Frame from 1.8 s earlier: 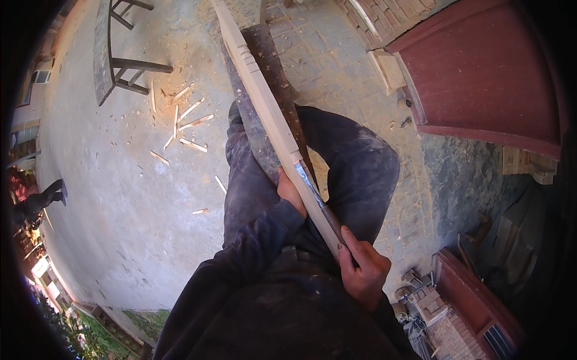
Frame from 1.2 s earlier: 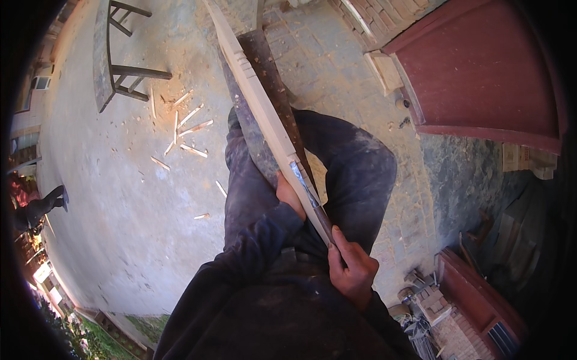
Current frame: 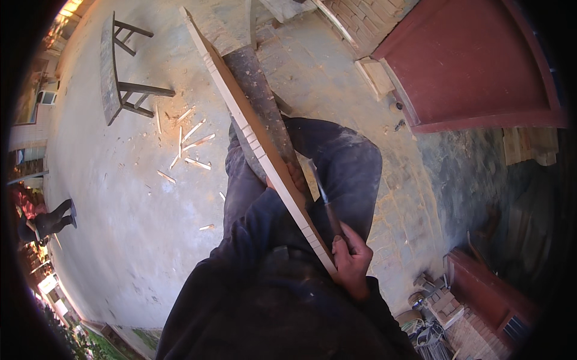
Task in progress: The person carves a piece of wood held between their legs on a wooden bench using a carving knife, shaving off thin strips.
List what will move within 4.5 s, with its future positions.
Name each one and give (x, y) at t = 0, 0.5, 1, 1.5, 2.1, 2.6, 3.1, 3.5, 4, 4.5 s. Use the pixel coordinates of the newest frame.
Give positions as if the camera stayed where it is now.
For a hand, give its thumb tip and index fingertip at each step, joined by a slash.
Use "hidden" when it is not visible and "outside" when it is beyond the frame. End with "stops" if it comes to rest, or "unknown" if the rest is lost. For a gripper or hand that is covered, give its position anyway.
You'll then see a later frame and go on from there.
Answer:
long notched wooden piece: (245, 126) (246, 125) (251, 121) (256, 134) (251, 116) (245, 80) (260, 87) (262, 89) (243, 76) (253, 121)
wood-handled carving chisel: (327, 205) (322, 208) (315, 193) (310, 186) (304, 186) outside outside outside (314, 82) (301, 203)
left hand: (277, 165)/(285, 175) (286, 182)/(300, 183) (283, 181)/(306, 185) (268, 183)/(295, 198) (265, 177)/(288, 195) (263, 171)/(290, 191) (278, 188)/(303, 203) (281, 194)/(303, 206) (266, 181)/(292, 200) (260, 170)/(284, 189)
right hand: (335, 239)/(337, 223) (330, 238)/(333, 225) (323, 226)/(328, 212) (316, 222)/(321, 208) (314, 215)/(318, 200) outside/(347, 4) outside outside (325, 90)/(321, 95) (312, 230)/(313, 228)

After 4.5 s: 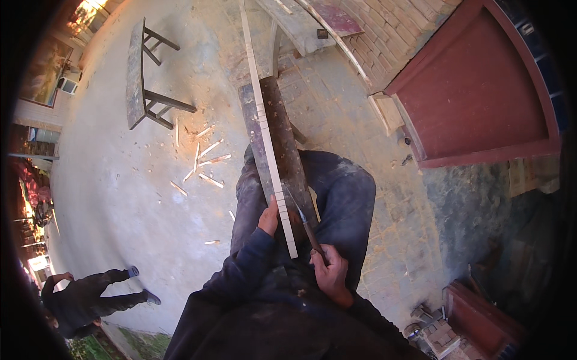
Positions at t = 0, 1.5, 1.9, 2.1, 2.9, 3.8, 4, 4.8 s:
long notched wooden piece: (269, 148) (281, 155) stops
wood-handled carving chisel: (307, 226) (319, 238) stops
left hand: (272, 194)/(292, 213) (289, 200)/(308, 220) (290, 197)/(306, 217) (293, 195)/(305, 214) (296, 196)/(307, 215) (292, 197)/(306, 214) stops
right hand: (315, 251)/(315, 250) (326, 263)/(330, 249) (325, 264)/(328, 249) (325, 265)/(328, 249) (325, 262)/(329, 247) (328, 256)/(332, 241) (328, 262)/(331, 247) (327, 262)/(331, 246)

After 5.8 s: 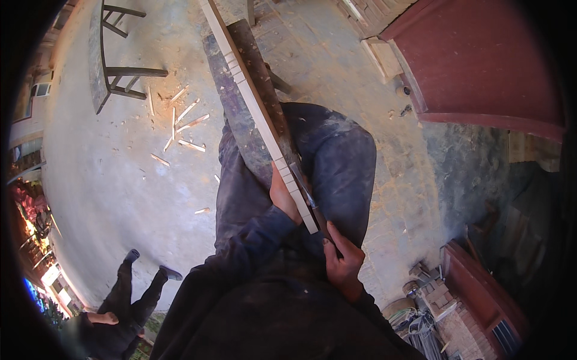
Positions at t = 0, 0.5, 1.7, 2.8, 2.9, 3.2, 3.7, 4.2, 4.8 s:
wood-handled carving chisel: (315, 210) (313, 211) (311, 205) (312, 207) (312, 207) (311, 206) (307, 206) (304, 205) (309, 207)
right hand: (327, 239)/(331, 222) (324, 238)/(328, 221) (324, 238)/(324, 223) (324, 238)/(325, 223) (324, 238)/(325, 223) (323, 237)/(324, 222) (318, 235)/(319, 220) (317, 238)/(320, 220) (323, 240)/(324, 222)

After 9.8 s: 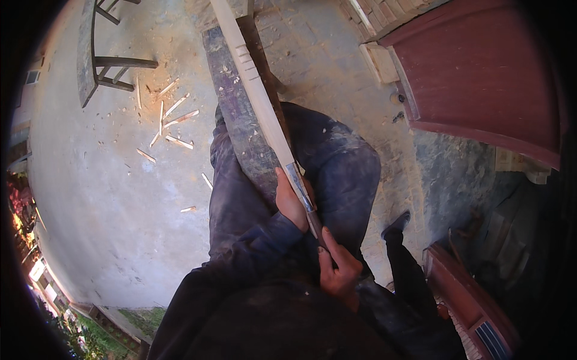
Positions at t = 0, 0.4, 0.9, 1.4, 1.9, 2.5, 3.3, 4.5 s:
left hand: (274, 169)/(302, 188) (273, 167)/(302, 183) (274, 168)/(302, 187) (273, 165)/(302, 182) (273, 165)/(303, 175) stops

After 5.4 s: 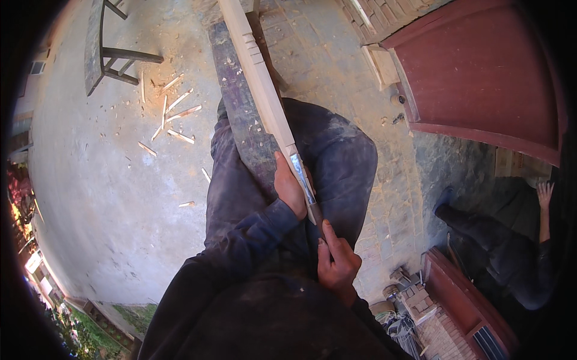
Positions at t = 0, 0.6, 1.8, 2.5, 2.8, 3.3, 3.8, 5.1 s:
left hand: (275, 153)/(303, 167) (274, 153)/(302, 168) (274, 153)/(301, 169) (273, 154)/(300, 171) (273, 153)/(301, 174) stops
right hand: (323, 241)/(327, 222) (322, 241)/(325, 221) (322, 239)/(324, 220) (317, 236)/(322, 218) (314, 231)/(319, 211) (322, 239)/(325, 218) stops

